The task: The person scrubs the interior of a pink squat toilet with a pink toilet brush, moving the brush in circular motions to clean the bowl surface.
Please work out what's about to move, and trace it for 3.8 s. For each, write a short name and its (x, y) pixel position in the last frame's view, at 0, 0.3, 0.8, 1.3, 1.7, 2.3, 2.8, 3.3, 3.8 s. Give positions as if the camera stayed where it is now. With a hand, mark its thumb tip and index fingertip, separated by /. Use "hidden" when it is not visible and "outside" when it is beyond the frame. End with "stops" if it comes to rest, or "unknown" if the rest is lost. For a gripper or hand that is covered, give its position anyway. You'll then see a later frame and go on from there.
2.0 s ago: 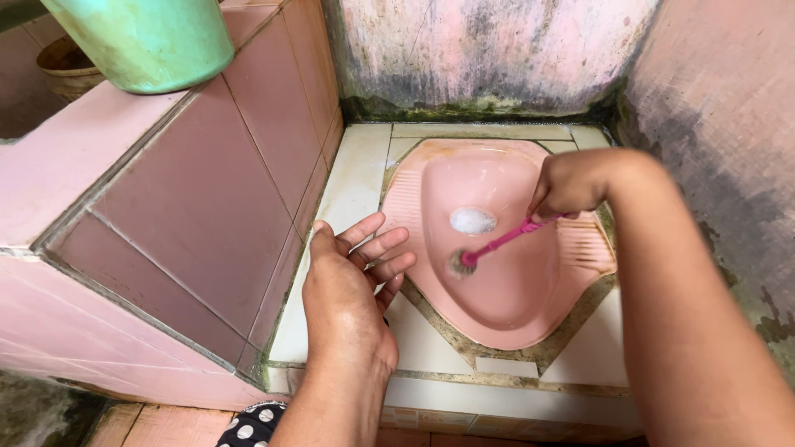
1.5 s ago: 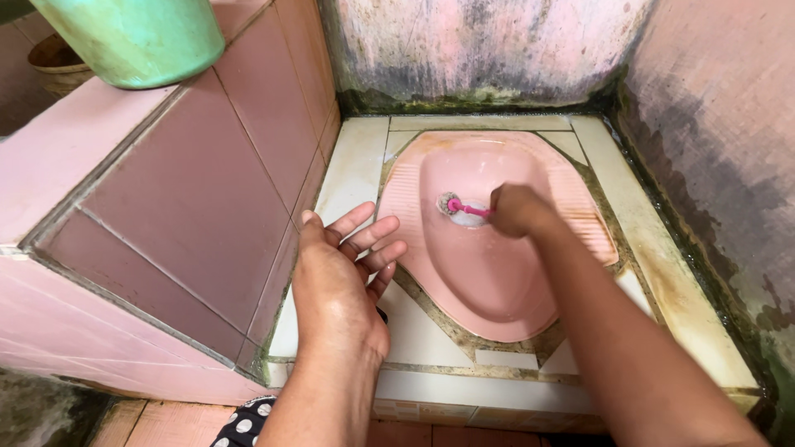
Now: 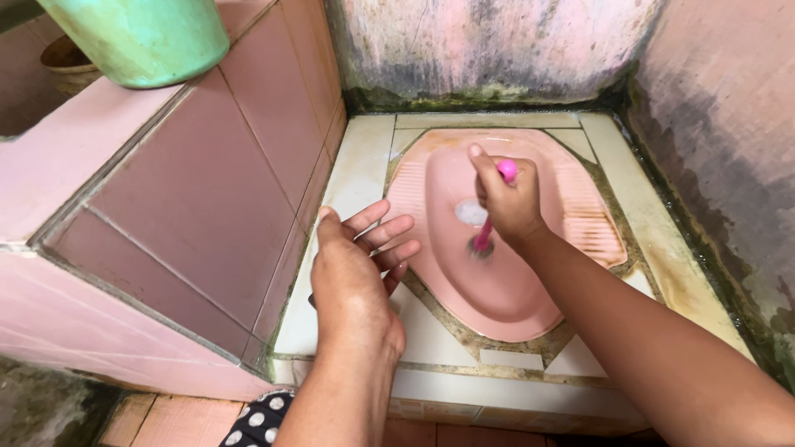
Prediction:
pink toilet brush: (488, 223) (505, 225) (517, 218) (526, 210) (533, 202) (530, 199) (544, 191) (545, 188) (539, 191)
right hand: (477, 158)/(491, 196) (490, 130)/(513, 165) (489, 152)/(496, 183) (508, 150)/(518, 186) (529, 143)/(535, 179) (512, 138)/(521, 179) (531, 114)/(541, 149) (529, 106)/(537, 139) (529, 120)/(534, 162)

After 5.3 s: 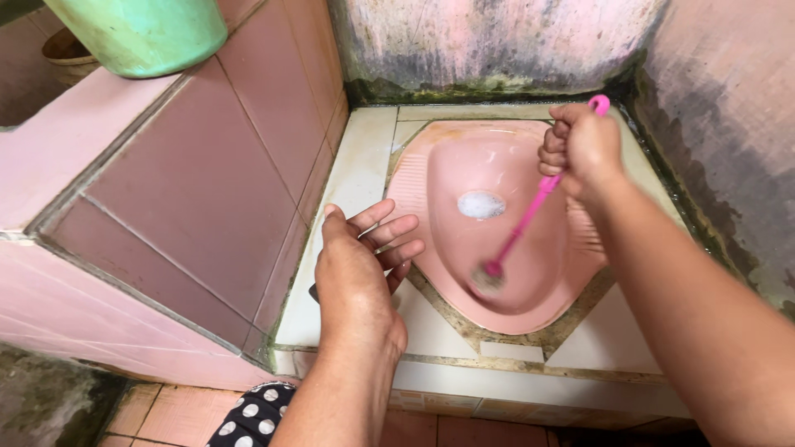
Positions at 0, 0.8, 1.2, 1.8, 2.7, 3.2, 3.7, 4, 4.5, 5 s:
pink toilet brush: (539, 199) (515, 200) (516, 190) (534, 194) (497, 197) (494, 196) (515, 196) (508, 199) (493, 207) (494, 207)
left hand: (331, 209)/(397, 208) (333, 211)/(398, 210) (331, 209)/(398, 208) (331, 212)/(397, 209) (338, 210)/(404, 209) (336, 215)/(403, 209) (331, 216)/(399, 209) (329, 213)/(396, 208) (254, 193)/(328, 186) (285, 225)/(232, 200)
right hand: (556, 108)/(582, 134) (518, 142)/(521, 175) (532, 110)/(548, 135) (545, 112)/(572, 131) (514, 139)/(516, 165) (512, 136)/(513, 161) (517, 119)/(520, 140) (502, 135)/(504, 159) (503, 151)/(500, 179) (506, 140)/(503, 164)

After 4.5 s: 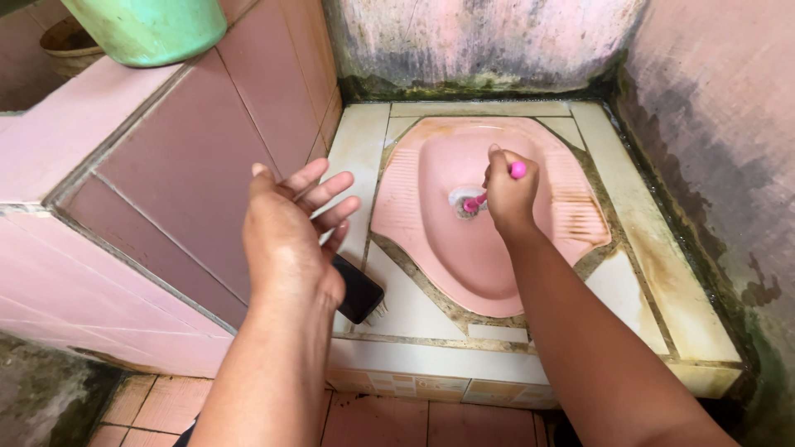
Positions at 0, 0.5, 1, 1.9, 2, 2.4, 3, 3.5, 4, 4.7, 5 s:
pink toilet brush: (484, 196) (485, 196) (492, 188) (532, 193) (519, 178) (517, 183) (536, 181) (517, 185) (530, 187) (513, 201) (567, 201)
left hand: (259, 171)/(329, 167) (288, 200)/(239, 176) (217, 219)/(175, 145) (182, 212)/(164, 171) (177, 212)/(162, 178) (161, 215)/(156, 176) (154, 223)/(155, 178) (148, 220)/(150, 173) (148, 223)/(153, 177) (151, 222)/(154, 177) (149, 225)/(148, 180)
right hand: (494, 142)/(491, 169) (497, 132)/(493, 154) (530, 128)/(522, 155) (538, 100)/(554, 124) (546, 106)/(544, 130) (519, 114)/(523, 138) (540, 110)/(542, 135) (498, 142)/(514, 174) (551, 115)/(555, 139) (579, 175)/(573, 180) (599, 130)/(619, 143)

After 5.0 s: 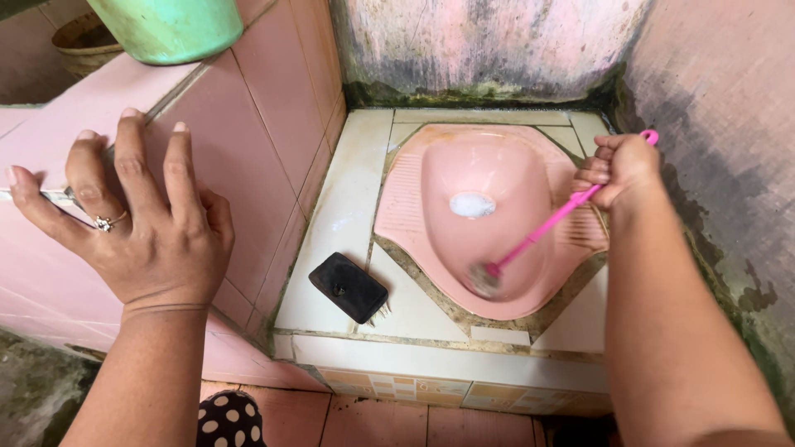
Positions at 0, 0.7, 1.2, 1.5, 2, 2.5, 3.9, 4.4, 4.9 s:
pink toilet brush: (565, 209) (569, 213) (550, 200) (505, 194) (524, 191) (555, 202) (519, 199) (523, 191) (523, 189)
right hand: (596, 140)/(615, 153) (604, 143)/(618, 157) (587, 135)/(587, 142) (557, 158)/(548, 164) (544, 122)/(550, 146) (564, 119)/(588, 141) (507, 121)/(516, 146) (504, 133)/(512, 161) (512, 144)/(518, 175)

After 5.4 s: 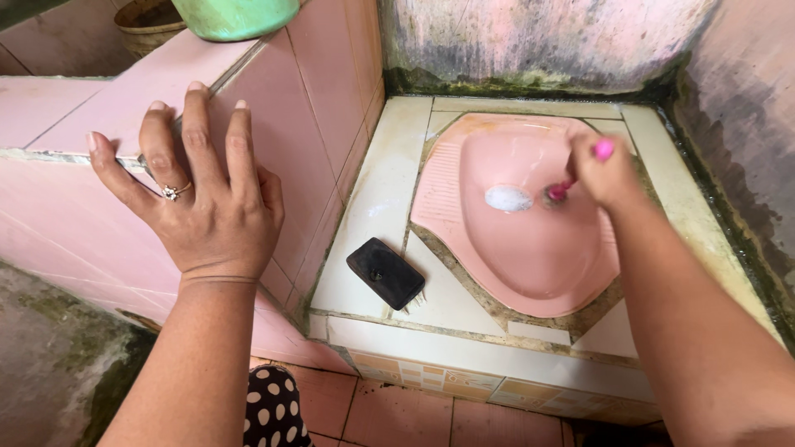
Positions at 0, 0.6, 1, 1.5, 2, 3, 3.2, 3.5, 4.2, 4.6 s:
pink toilet brush: (570, 181) (569, 183) (581, 171) (605, 173) (596, 192) (546, 191) (587, 189) (549, 187) (549, 186) (567, 185)
right hand: (572, 131)/(574, 167) (549, 123)/(560, 161) (565, 102)/(573, 142) (617, 86)/(615, 120) (639, 112)/(638, 135) (590, 153)/(591, 166) (613, 107)/(627, 138) (580, 133)/(574, 158) (556, 116)/(556, 150) (556, 127)/(558, 152)

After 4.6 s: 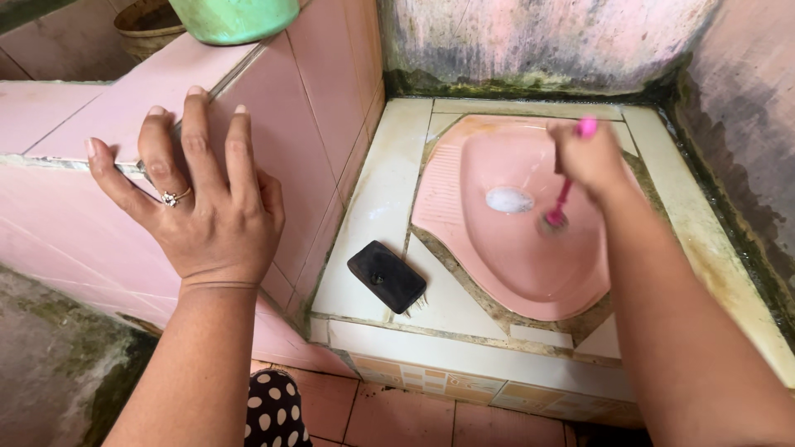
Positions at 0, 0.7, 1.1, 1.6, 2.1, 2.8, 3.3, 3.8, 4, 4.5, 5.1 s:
pink toilet brush: (566, 186) (532, 203) (532, 199) (526, 209) (542, 200) (543, 201) (518, 217) (518, 223) (516, 224) (514, 222) (522, 214)
right hand: (555, 128)/(557, 154) (492, 207)/(494, 215) (477, 212)/(486, 225) (453, 197)/(462, 204) (500, 221)/(514, 232) (506, 224)/(516, 234) (450, 209)/(454, 210) (447, 195)/(462, 207) (448, 193)/(459, 209) (447, 215)/(457, 222) (453, 213)/(456, 217)

